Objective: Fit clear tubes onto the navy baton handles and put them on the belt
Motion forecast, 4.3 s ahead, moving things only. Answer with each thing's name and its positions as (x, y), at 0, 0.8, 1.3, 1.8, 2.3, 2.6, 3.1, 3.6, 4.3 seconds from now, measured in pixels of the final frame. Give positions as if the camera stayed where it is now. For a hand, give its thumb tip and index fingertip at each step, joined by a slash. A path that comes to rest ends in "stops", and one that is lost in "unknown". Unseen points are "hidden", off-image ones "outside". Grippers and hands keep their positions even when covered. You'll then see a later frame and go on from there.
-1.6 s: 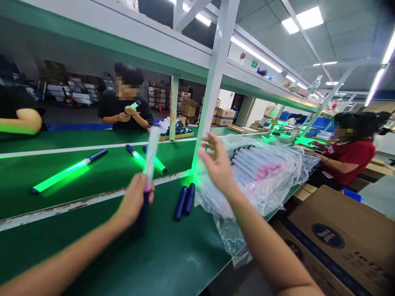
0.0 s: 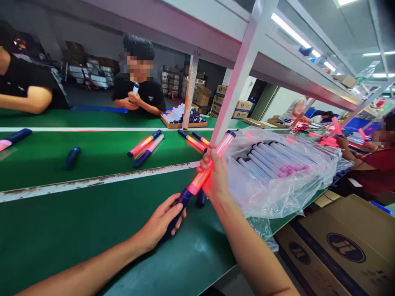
navy baton handle: (175, 214) (182, 208) (180, 208) (181, 209) (179, 208) (177, 208) (180, 201) hidden hidden
clear tube with navy cap: (212, 162) (202, 169) (199, 169) (190, 170) (190, 172) (188, 176) (163, 155) (185, 134) (133, 137)
left hand: (184, 203)/(188, 198) (187, 209)/(190, 201) (187, 208)/(192, 203) (188, 211)/(190, 199) (185, 210)/(186, 196) (184, 208)/(187, 197) (194, 203)/(201, 190) (193, 192)/(198, 192) (149, 147)/(143, 147)
right hand: (214, 148)/(214, 146) (214, 151)/(214, 152) (217, 151)/(215, 152) (207, 151)/(209, 151) (209, 152)/(211, 155) (204, 153)/(207, 153) (200, 147)/(198, 139) (189, 153)/(191, 147) (247, 169)/(250, 167)

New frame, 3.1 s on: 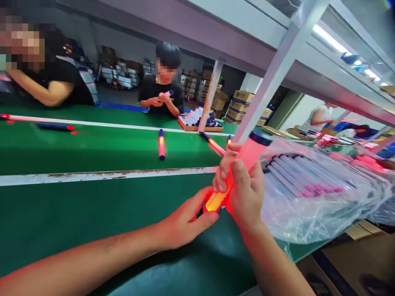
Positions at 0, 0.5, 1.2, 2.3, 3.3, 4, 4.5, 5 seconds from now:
navy baton handle: (206, 210) hidden hidden (157, 161) (157, 161) hidden hidden hidden
clear tube with navy cap: (238, 170) (245, 147) (158, 136) (160, 144) (160, 144) hidden hidden hidden
navy baton handle: (229, 201) (229, 201) (229, 201) (201, 218) (199, 210) (193, 223) (188, 234) (180, 154)
clear tube with navy cap: hidden hidden hidden (228, 169) (239, 168) (252, 172) (223, 162) (168, 141)
navy baton handle: hidden hidden hidden hidden hidden (78, 161) (78, 161) (146, 156)
left hand: (216, 212)/(221, 199) (213, 199)/(217, 200) (168, 146)/(162, 146) (205, 214)/(206, 209) (205, 212)/(206, 197) (223, 224)/(218, 215) (211, 192)/(208, 193) (158, 154)/(156, 150)
right hand: (236, 156)/(232, 147) (219, 160)/(221, 154) (265, 181)/(268, 179) (237, 162)/(229, 158) (235, 168)/(232, 173) (227, 175)/(229, 159) (215, 167)/(220, 152) (197, 180)/(197, 172)

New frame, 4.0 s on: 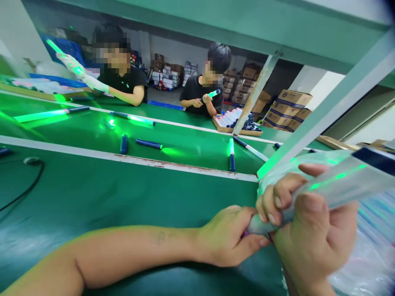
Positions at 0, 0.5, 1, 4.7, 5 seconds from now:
navy baton handle: (225, 224) (223, 236) (216, 152) hidden hidden
clear tube with navy cap: (321, 191) (269, 169) (204, 137) hidden hidden
navy baton handle: (149, 144) (149, 144) (183, 149) (216, 178) (209, 171)
navy baton handle: (124, 145) (124, 145) (124, 145) (124, 145) (177, 145)
left hand: (271, 241)/(262, 228) (252, 200)/(246, 200) (193, 148)/(191, 144) unknown
right hand: (304, 188)/(305, 167) (266, 174)/(273, 157) (231, 182)/(231, 174) unknown

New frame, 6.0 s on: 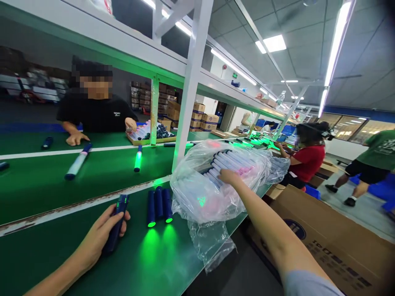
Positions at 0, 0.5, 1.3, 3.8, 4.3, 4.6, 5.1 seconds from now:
navy baton handle: (116, 224) (109, 221) (124, 236) hidden (110, 186) (110, 186) hidden
clear tube with navy cap: hidden (214, 142) (158, 179) (114, 169) (114, 169) (114, 169) hidden
navy baton handle: hidden hidden hidden hidden outside outside (16, 218)
left hand: (127, 209)/(127, 209) (127, 220)/(134, 213) (134, 236)/(141, 224) (111, 178)/(112, 176) (137, 228)/(150, 231) (106, 229)/(124, 217) (52, 217)/(57, 206)
right hand: (216, 171)/(218, 169) (209, 145)/(206, 139) (158, 172)/(156, 169) unknown

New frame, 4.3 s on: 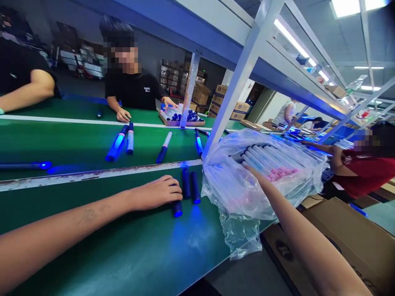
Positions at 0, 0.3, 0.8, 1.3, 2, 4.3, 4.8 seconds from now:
navy baton handle: (25, 166) (25, 166) (99, 169) (167, 202) (167, 207) (115, 164) (129, 154)
clear tube with navy cap: hidden hidden (189, 162) (200, 163) (201, 158) (96, 121) (115, 137)
navy baton handle: hidden hidden hidden hidden hidden (57, 156) (89, 145)
left hand: (176, 199)/(186, 205) (150, 194)/(164, 187) (113, 174)/(115, 166) (174, 203)/(177, 194) (175, 205)/(176, 214) (115, 132)/(113, 134) (100, 148)/(96, 143)

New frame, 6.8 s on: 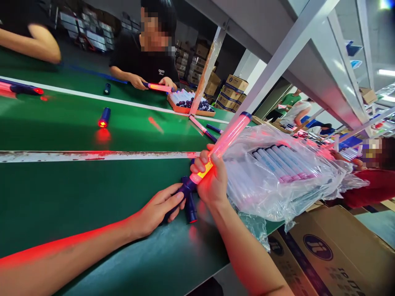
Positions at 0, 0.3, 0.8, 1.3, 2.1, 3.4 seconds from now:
navy baton handle: (191, 208) (191, 208) (191, 208) (191, 208) (191, 208) (169, 220)
navy baton handle: (178, 200) (173, 205) (182, 216) (222, 200) (156, 139) (156, 139)
clear tube with navy cap: (220, 148) (221, 150) (232, 167) (216, 160) (164, 121) (164, 121)
clear tube with navy cap: hidden hidden hidden hidden (273, 154) (211, 156)
left hand: (185, 192)/(184, 205) (182, 194)/(182, 207) (197, 214)/(204, 192) (203, 196)/(204, 197) (191, 156)/(188, 153) (183, 204)/(182, 213)
right hand: (213, 153)/(210, 148) (207, 158)/(205, 154) (267, 136)/(259, 121) (232, 145)/(232, 131) (275, 158)/(279, 155) (210, 149)/(205, 148)

